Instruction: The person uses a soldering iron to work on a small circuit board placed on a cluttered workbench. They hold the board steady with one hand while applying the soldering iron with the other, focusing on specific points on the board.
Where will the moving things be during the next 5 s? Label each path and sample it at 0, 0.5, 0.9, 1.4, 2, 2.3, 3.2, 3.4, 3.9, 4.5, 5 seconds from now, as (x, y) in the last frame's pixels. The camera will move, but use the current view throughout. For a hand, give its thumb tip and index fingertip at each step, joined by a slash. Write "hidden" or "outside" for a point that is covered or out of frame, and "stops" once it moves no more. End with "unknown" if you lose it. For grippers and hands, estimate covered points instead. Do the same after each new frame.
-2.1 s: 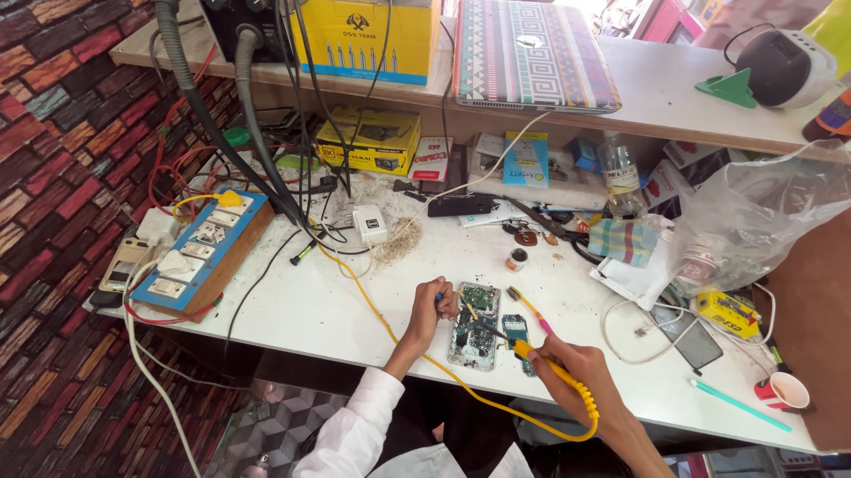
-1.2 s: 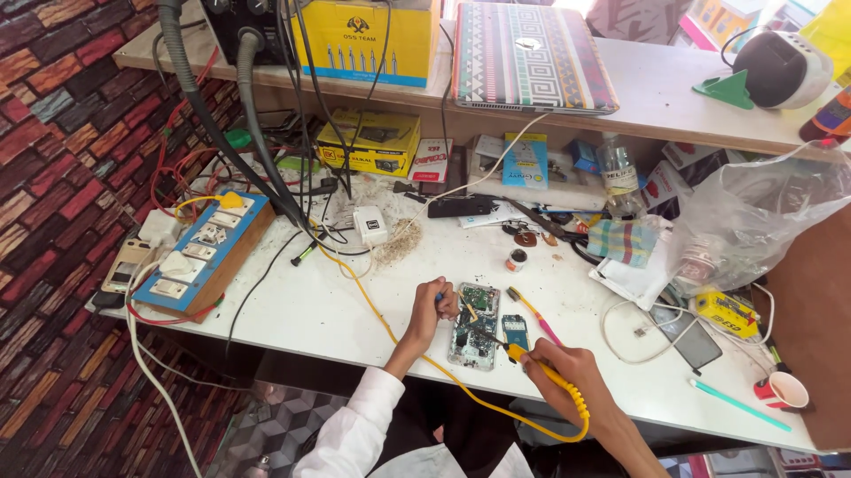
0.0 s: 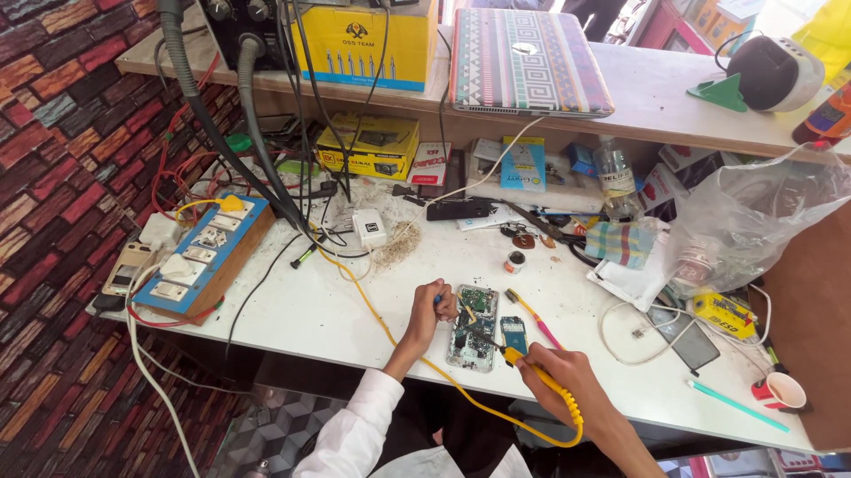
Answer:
yellow soldering iron: (517, 358) (516, 361) (519, 358) (516, 361) (516, 360) (517, 356) (520, 354) (519, 354) (520, 355) (520, 355) (535, 349)
right hand: (522, 364)/(532, 368) (520, 369)/(530, 371) (525, 361)/(536, 367) (519, 369)/(528, 372) (519, 367)/(530, 372) (525, 355)/(535, 364) (527, 355)/(537, 361) (526, 357)/(537, 362) (526, 357)/(537, 362) (522, 362)/(534, 364) (543, 346)/(555, 355)

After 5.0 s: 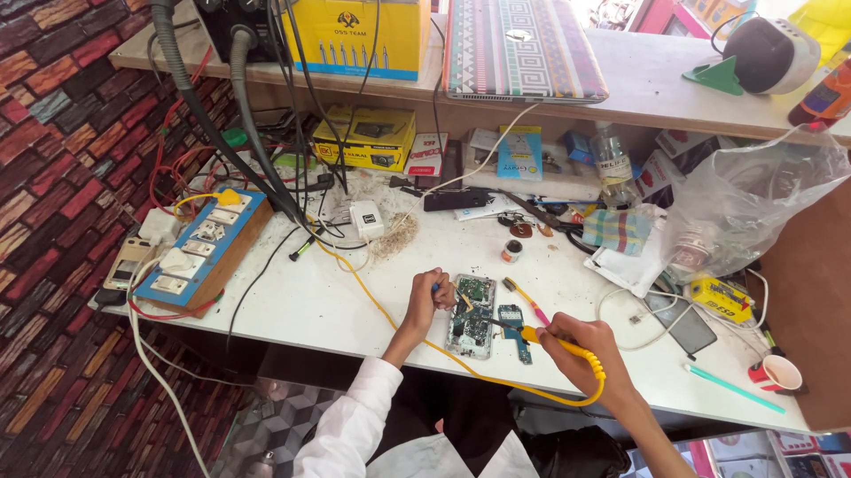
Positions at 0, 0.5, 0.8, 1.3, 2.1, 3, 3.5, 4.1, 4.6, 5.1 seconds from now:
yellow soldering iron: (533, 336) (537, 335) (536, 337) (533, 338) (532, 335) (529, 339) (529, 341) (529, 343) (528, 340) (516, 345)
right hand: (541, 333)/(554, 342) (544, 333)/(555, 341) (543, 334)/(555, 342) (540, 336)/(550, 344) (538, 337)/(546, 343) (533, 345)/(540, 348) (534, 342)/(542, 349) (533, 342)/(542, 348) (533, 341)/(541, 348) (523, 347)/(532, 354)

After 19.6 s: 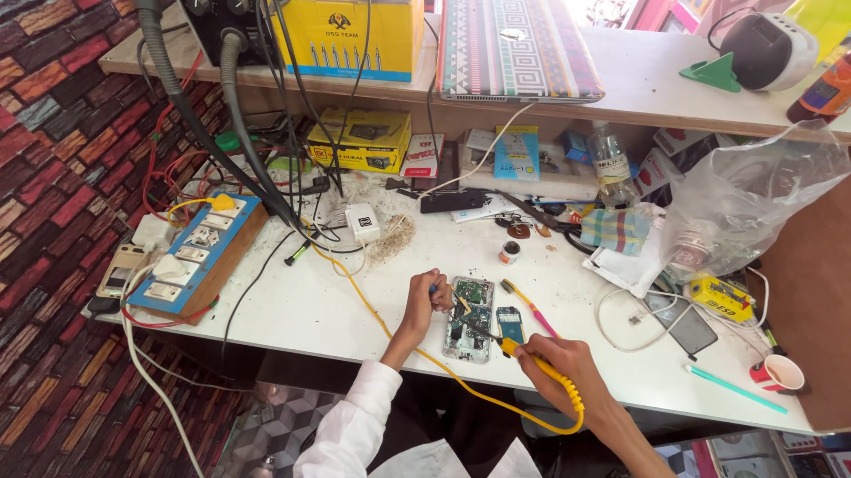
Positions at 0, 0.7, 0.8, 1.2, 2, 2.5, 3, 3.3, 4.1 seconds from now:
yellow soldering iron: (515, 349) (515, 349) (511, 350) (512, 350) (511, 350) (515, 350) (528, 340) stops
right hand: (518, 353)/(529, 358) (519, 352)/(529, 358) (517, 354)/(527, 359) (518, 354)/(527, 359) (517, 356)/(525, 359) (519, 354)/(529, 359) (533, 343)/(541, 347) stops

